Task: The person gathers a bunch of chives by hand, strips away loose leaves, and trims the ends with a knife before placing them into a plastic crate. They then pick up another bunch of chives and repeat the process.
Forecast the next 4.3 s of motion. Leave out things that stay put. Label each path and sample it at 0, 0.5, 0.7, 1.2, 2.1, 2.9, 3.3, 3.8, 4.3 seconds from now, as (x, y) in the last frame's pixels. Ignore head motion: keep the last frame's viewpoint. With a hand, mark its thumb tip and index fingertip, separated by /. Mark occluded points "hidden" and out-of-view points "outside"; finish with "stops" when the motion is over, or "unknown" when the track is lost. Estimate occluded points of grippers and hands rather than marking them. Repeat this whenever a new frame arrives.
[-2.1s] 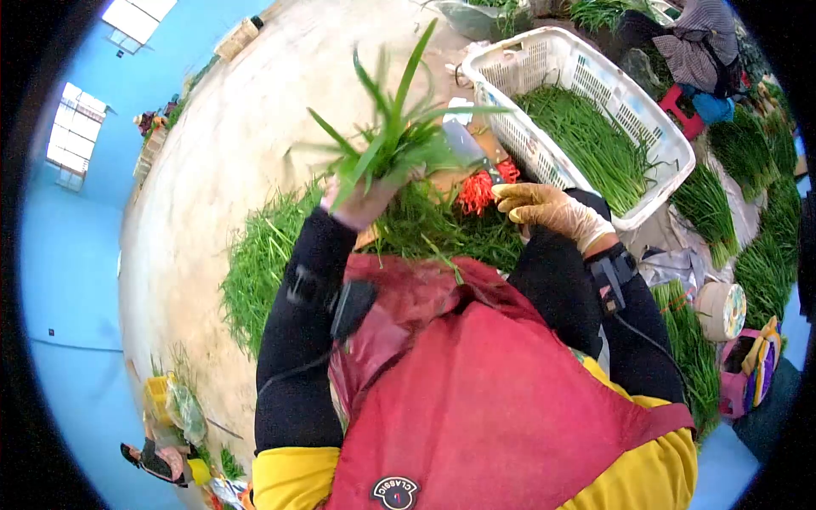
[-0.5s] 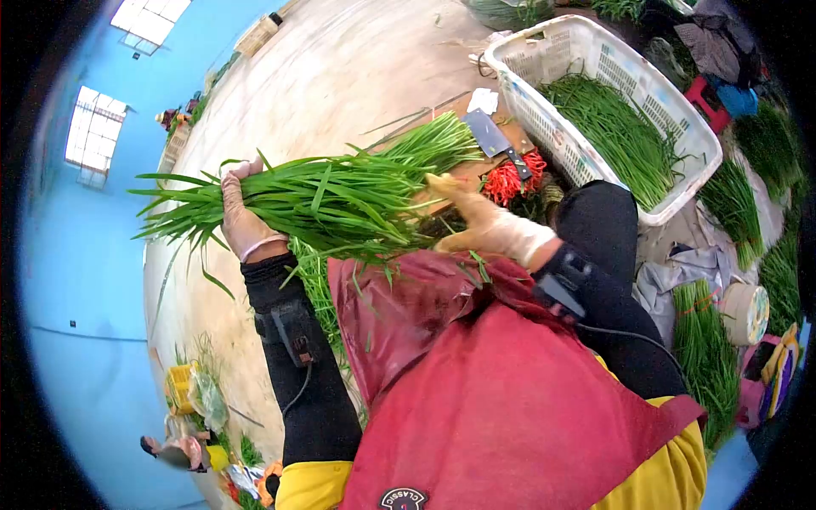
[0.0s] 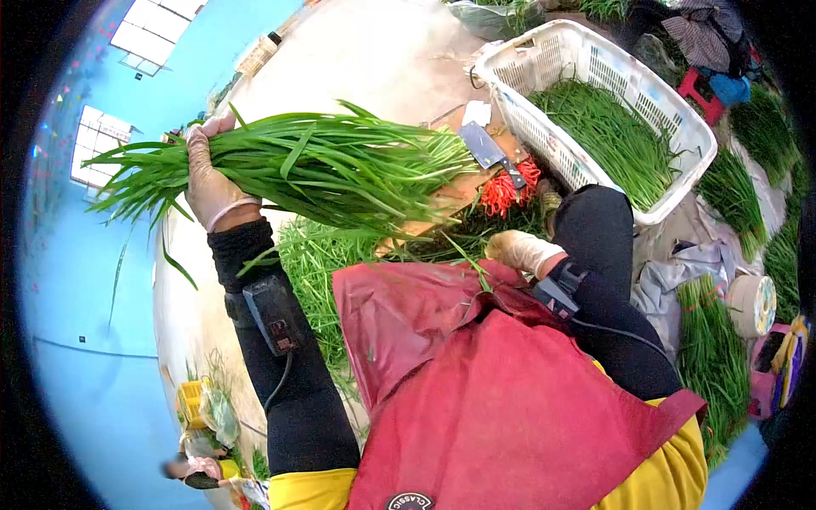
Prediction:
bunch of green chives: (293, 166) (325, 152) (321, 147) (327, 132) (325, 142) (297, 136) (296, 134) (288, 134) (288, 132)
left hand: (193, 131)/(217, 118) (226, 102)/(245, 94) (220, 105)/(239, 95) (218, 96)/(238, 83) (221, 99)/(238, 87) (200, 92)/(225, 82) (197, 94)/(221, 81) stops
right hand: (490, 263)/(497, 258) (434, 194)/(423, 192) (449, 207)/(449, 216) (464, 248)/(446, 215) (461, 223)/(451, 226) (499, 259)/(499, 260) (449, 251)/(430, 211) (451, 214)/(431, 223) (420, 217)/(410, 214)

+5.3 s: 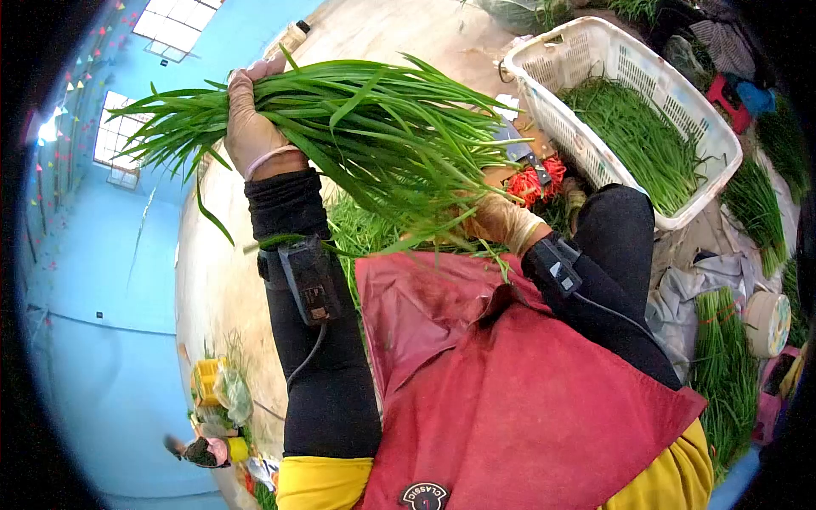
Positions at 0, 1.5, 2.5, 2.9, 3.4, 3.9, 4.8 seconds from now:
bunch of green chives: (325, 121) (320, 119) (311, 122) (319, 131) (301, 144) (293, 152) (298, 158)
left hand: (231, 75)/(259, 64) (222, 81)/(247, 70) (215, 83)/(238, 72) (234, 91)/(258, 81) (216, 114)/(239, 102) (226, 115)/(246, 103) (225, 122)/(244, 110)
right hand: (453, 187)/(433, 187) (447, 229)/(443, 234) (514, 232)/(503, 209) (453, 182)/(445, 178) (481, 198)/(476, 198) (427, 210)/(420, 179) (473, 199)/(467, 183)

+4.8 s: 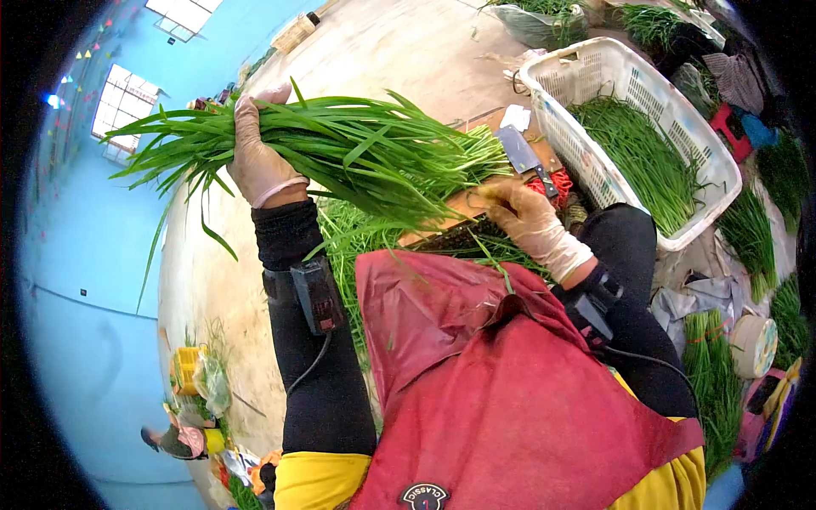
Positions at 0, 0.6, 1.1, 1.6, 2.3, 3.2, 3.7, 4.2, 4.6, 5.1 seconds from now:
bunch of green chives: (319, 147) (314, 153) (310, 142) (413, 324) (412, 297) (448, 273) (459, 271) (458, 274) (458, 279) (459, 281)
left hand: (242, 98)/(264, 88) (228, 103)/(248, 94) (230, 101)/(257, 88) (400, 367)/(417, 352) (371, 263)/(372, 249) (438, 256)/(478, 262) (462, 254)/(491, 247) (464, 265)/(479, 246) (466, 273)/(476, 251) (466, 275)/(472, 250)
right hand: (489, 208)/(484, 191) (502, 224)/(504, 222) (469, 299)/(445, 265) (466, 247)/(445, 257) (432, 222)/(420, 229) (499, 139)/(470, 147) (500, 180)/(495, 173) (487, 235)/(490, 230) (515, 200)/(517, 203) (505, 203)/(509, 197)

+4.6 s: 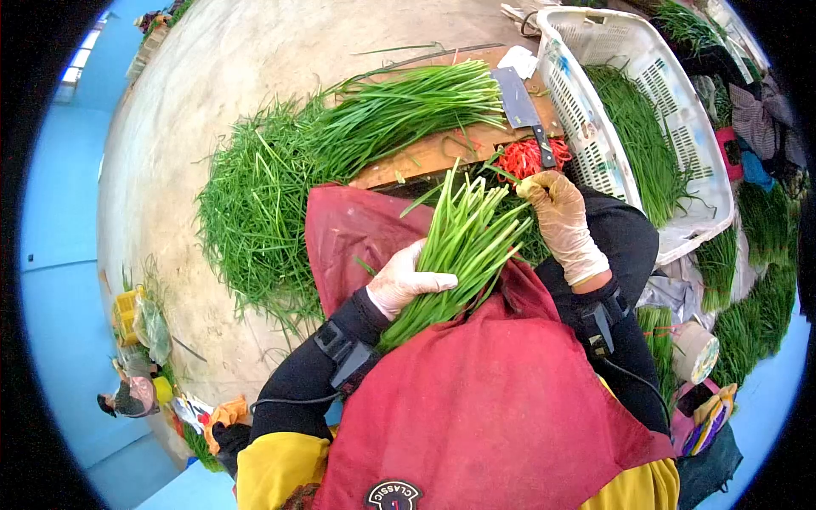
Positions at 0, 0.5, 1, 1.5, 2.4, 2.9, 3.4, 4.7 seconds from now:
left hand: (456, 278)/(465, 239) (455, 280)/(461, 237) (456, 285)/(465, 239) (466, 295)/(480, 249) (456, 283)/(476, 242) (428, 255)/(459, 237) (442, 262)/(464, 245) (442, 266)/(453, 242)
right hand: (527, 183)/(527, 185) (526, 195)/(530, 186) (511, 193)/(512, 190) (477, 184)/(471, 176) (564, 184)/(534, 179) (514, 217)/(492, 211) (481, 269)/(467, 244) (479, 245)/(483, 242)

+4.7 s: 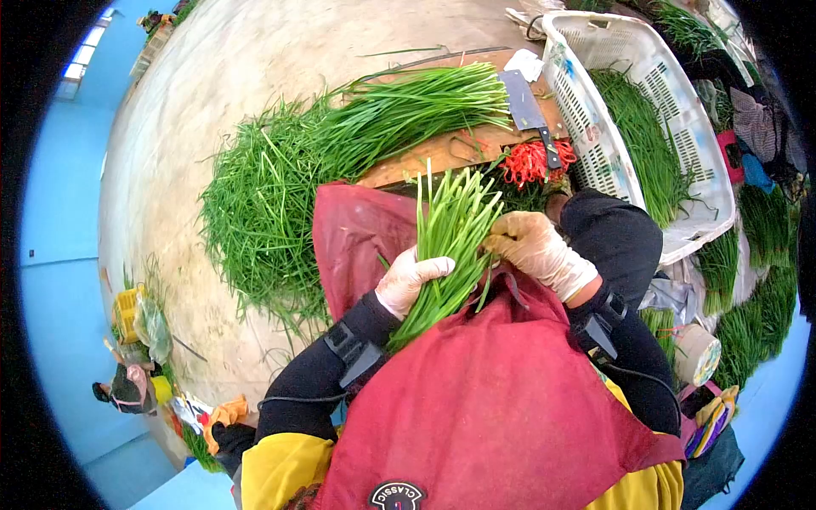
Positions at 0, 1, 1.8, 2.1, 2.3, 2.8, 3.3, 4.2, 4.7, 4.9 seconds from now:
bunch of green chives: (441, 268) (456, 266) (453, 272) (453, 269) (456, 273) (445, 261) (454, 257) (390, 254) (406, 257) (404, 260)
left hand: (453, 262)/(463, 238) (474, 275)/(474, 235) (468, 278)/(470, 237) (465, 276)/(471, 239) (460, 272)/(475, 245) (451, 255)/(465, 226) (460, 248)/(473, 223) (388, 241)/(406, 211) (399, 242)/(415, 217) (396, 241)/(409, 215)
right hand: (488, 242)/(492, 239) (504, 203)/(515, 206) (529, 197)/(522, 201) (567, 176)/(545, 179) (531, 181)/(499, 177) (545, 226)/(521, 230) (532, 199)/(519, 182) (476, 190)/(462, 189) (443, 201)/(437, 193) (457, 195)/(443, 191)

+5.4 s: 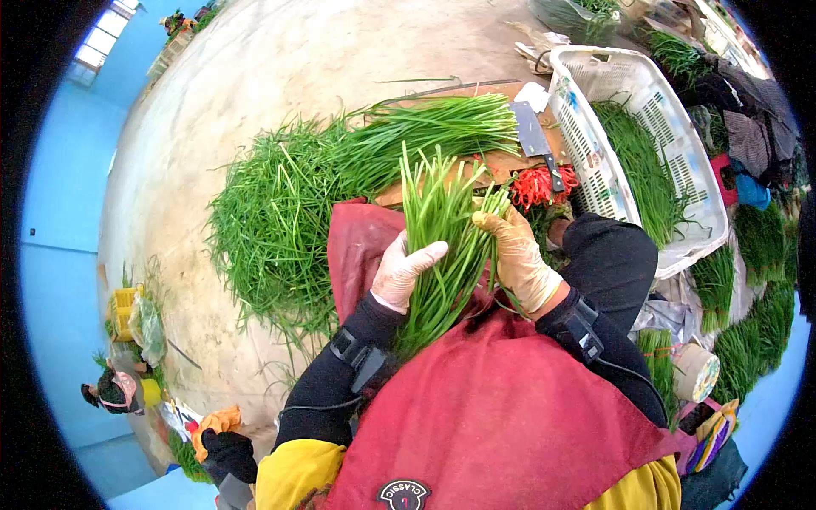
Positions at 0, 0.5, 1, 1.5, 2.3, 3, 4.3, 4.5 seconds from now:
bunch of green chives: (441, 270) (438, 281) (443, 293) (450, 291) (459, 289) (481, 283) stops
left hand: (443, 244)/(444, 223) (439, 248)/(444, 222) (449, 260)/(452, 228) (451, 249)/(459, 229) (463, 242)/(473, 229) (516, 238)/(506, 201) (512, 232)/(517, 212) (503, 224)/(506, 205)
right hand: (477, 212)/(470, 197) (494, 215)/(482, 208) (505, 208)/(493, 190) (506, 211)/(501, 196) (530, 204)/(517, 189) (528, 207)/(525, 198) (544, 209)/(539, 179) (542, 212)/(537, 183)

